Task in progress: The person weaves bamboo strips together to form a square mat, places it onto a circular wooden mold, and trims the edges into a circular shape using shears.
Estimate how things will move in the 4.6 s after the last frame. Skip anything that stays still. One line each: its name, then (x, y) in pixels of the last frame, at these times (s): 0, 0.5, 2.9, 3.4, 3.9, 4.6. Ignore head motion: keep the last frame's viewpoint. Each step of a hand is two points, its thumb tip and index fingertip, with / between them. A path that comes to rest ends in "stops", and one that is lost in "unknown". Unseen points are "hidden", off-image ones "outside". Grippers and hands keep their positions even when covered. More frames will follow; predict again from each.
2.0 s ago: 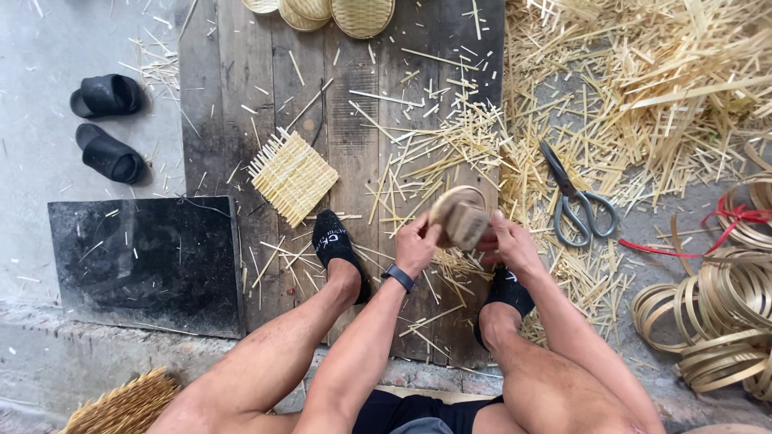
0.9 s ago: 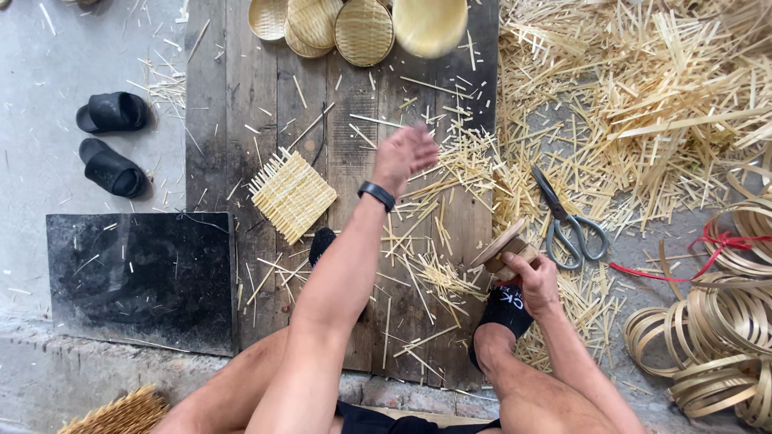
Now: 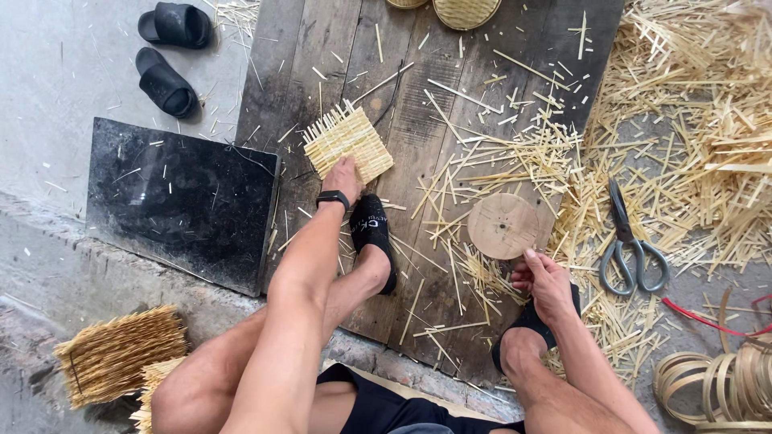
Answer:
woven bamboo mat: (347, 145) (367, 100) (506, 262) stops
left hand: (361, 185)/(352, 158) (362, 132)/(364, 126) (386, 262)/(387, 264) (391, 258)/(393, 265) (447, 266)/(453, 280) outside
right hand: (530, 252)/(521, 259) (551, 246)/(538, 246) (730, 333)/(737, 333) unknown

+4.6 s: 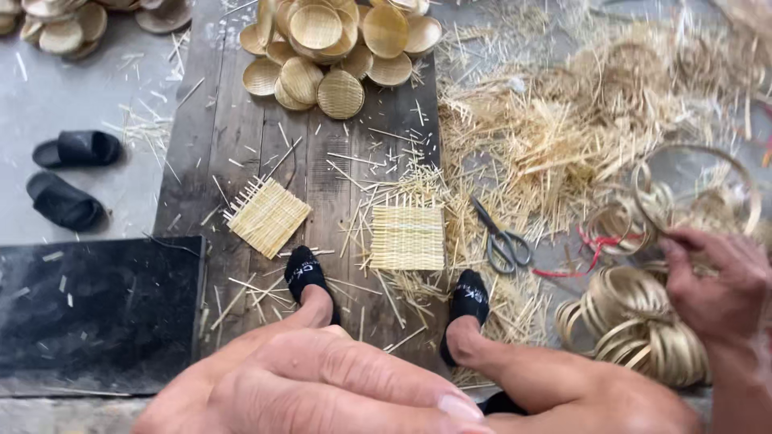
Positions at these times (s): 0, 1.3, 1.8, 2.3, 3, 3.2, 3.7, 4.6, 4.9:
bamboo hoop: (696, 195) (427, 171) (450, 252) (438, 199) (432, 220) (433, 215) (415, 217) (413, 220) (415, 224)
left hand: (314, 319)/(448, 405) (425, 169)/(431, 182) (415, 152)/(423, 207) (405, 162)/(430, 189) (416, 184)/(407, 195) (408, 179)/(399, 195) (386, 210)/(384, 205) (386, 222)/(382, 217) (387, 224)/(383, 220)
right hand: (677, 240)/(678, 236) (438, 200)/(446, 180) (440, 205)/(438, 196) (454, 184)/(453, 179) (465, 184)/(479, 211) (464, 180)/(470, 205) (441, 213)/(445, 210) stops

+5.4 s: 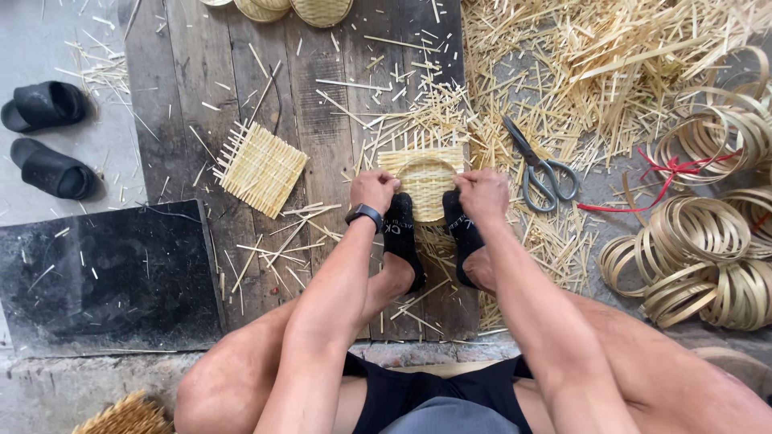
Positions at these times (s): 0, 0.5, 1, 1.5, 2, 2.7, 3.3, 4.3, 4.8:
round wooden mold with block handle: hidden hidden hidden hidden hidden hidden (412, 175) (439, 165) (444, 166)
woven bamboo mat: (422, 183) (433, 168) (428, 163) (433, 166) (427, 179) (427, 188) (433, 144) (454, 113) (465, 110)
bamboo hoop: (426, 188) (430, 178) (426, 178) (427, 177) (420, 182) (417, 183) (412, 149) (434, 138) (441, 138)
large metal shears: (537, 166) (537, 166) (537, 166) (537, 166) (537, 166) (537, 166) (514, 166) (486, 175) (487, 175)
left hand: (398, 177)/(393, 175) (423, 145)/(424, 146) (422, 148)/(420, 149) (407, 155)/(396, 158) (396, 158)/(388, 162) (414, 167)/(409, 155) (409, 196)/(395, 172) (446, 185)/(430, 144) (453, 183)/(440, 142)
right hand: (456, 178)/(463, 175) (424, 206)/(421, 221) (444, 153)/(450, 162) (453, 170)/(454, 165) (445, 175)/(447, 172) (587, 159)/(595, 152) (520, 200)/(535, 178) (496, 191)/(516, 178) (508, 182)/(517, 177)

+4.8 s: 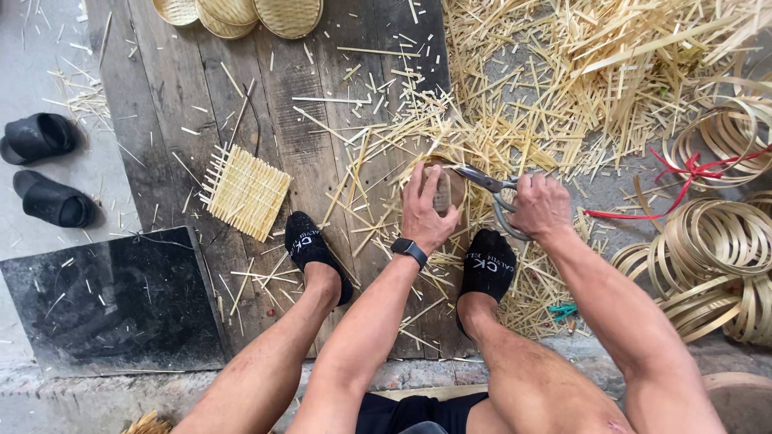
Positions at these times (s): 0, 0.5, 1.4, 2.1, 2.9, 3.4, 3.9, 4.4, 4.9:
large metal shears: (497, 188) (505, 186) (489, 180) (500, 182) (500, 187) (496, 188) (493, 186) (494, 187) (551, 160)
left hand: (452, 207)/(435, 166) (438, 205)/(433, 170) (420, 210)/(446, 189) (432, 215)/(440, 170) (424, 211)/(438, 171) (451, 213)/(450, 180) (449, 215)/(456, 189) (441, 219)/(457, 199) (408, 177)/(402, 175)
right hand: (521, 196)/(531, 189) (522, 192)/(535, 189) (504, 196)/(525, 182) (503, 207)/(533, 190) (517, 198)/(533, 186) (509, 202)/(529, 187) (503, 206)/(526, 187) (503, 206)/(526, 188) (541, 192)/(565, 181)

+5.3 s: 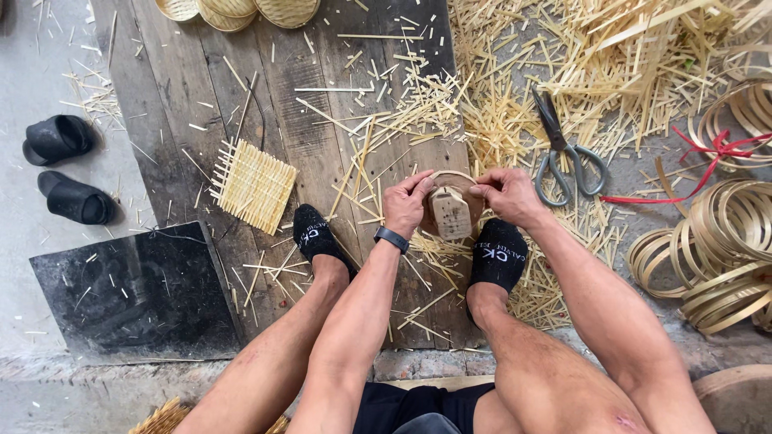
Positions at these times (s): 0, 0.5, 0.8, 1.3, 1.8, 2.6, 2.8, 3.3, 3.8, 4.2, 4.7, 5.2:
round wooden mold with block handle: (450, 209) (435, 198) (433, 194) (456, 200) (460, 209) (452, 213) (443, 212) (430, 194) (430, 194) hidden hidden hidden
woven bamboo mat: hidden hidden hidden (436, 184) (446, 185) outside stops
bamboo hoop: (449, 174) (434, 169) (429, 165) (438, 182) (447, 182) outside stops
woven bamboo mat: (256, 186) (256, 186) (256, 186) (256, 186) (256, 186) (256, 186) (256, 186) (254, 185) (192, 164) (417, 201) (423, 196) (425, 191)
left hand: (431, 181)/(432, 171) (405, 204)/(411, 200) (420, 219)/(423, 214) (426, 205)/(421, 190) (425, 184)/(431, 174) (421, 184)/(426, 208) (416, 202)/(422, 200) (293, 211)/(261, 192) (207, 185)/(210, 184) (417, 240)/(420, 229) (393, 199)/(388, 194) (367, 195)/(359, 185)
right hand: (473, 189)/(472, 185) (465, 200)/(464, 202) (460, 200)/(461, 204) (456, 203)/(466, 200) (457, 215)/(460, 206) (471, 218)/(457, 208) (470, 195)/(454, 195) (467, 213)/(459, 205) (479, 210)/(468, 208) (478, 185)/(468, 187) (459, 195)/(465, 189) (662, 179)/(682, 174)

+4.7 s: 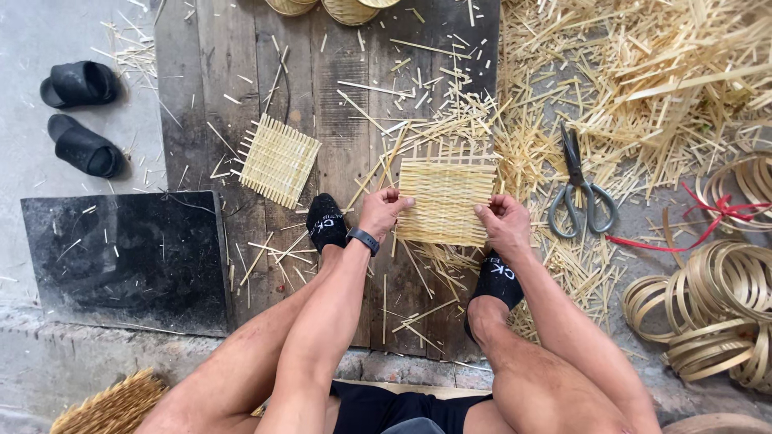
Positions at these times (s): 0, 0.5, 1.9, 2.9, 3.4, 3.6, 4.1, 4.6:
bamboo hoop: hidden hidden outside (497, 264) (472, 200) (479, 202) (473, 247) (461, 234)
left hand: (412, 201)/(407, 196) (389, 193)/(380, 183) (410, 187)/(403, 175) (477, 173)/(474, 227) (430, 171)/(444, 187) (431, 178)/(445, 192) (460, 203)/(453, 215) (433, 184)/(442, 204)
right hand: (477, 207)/(482, 203) (666, 222)/(685, 219) (727, 256)/(729, 253) (498, 229)/(494, 220) (528, 191)/(509, 191) (533, 192)/(515, 213) (497, 205)/(513, 230) (503, 223)/(494, 217)

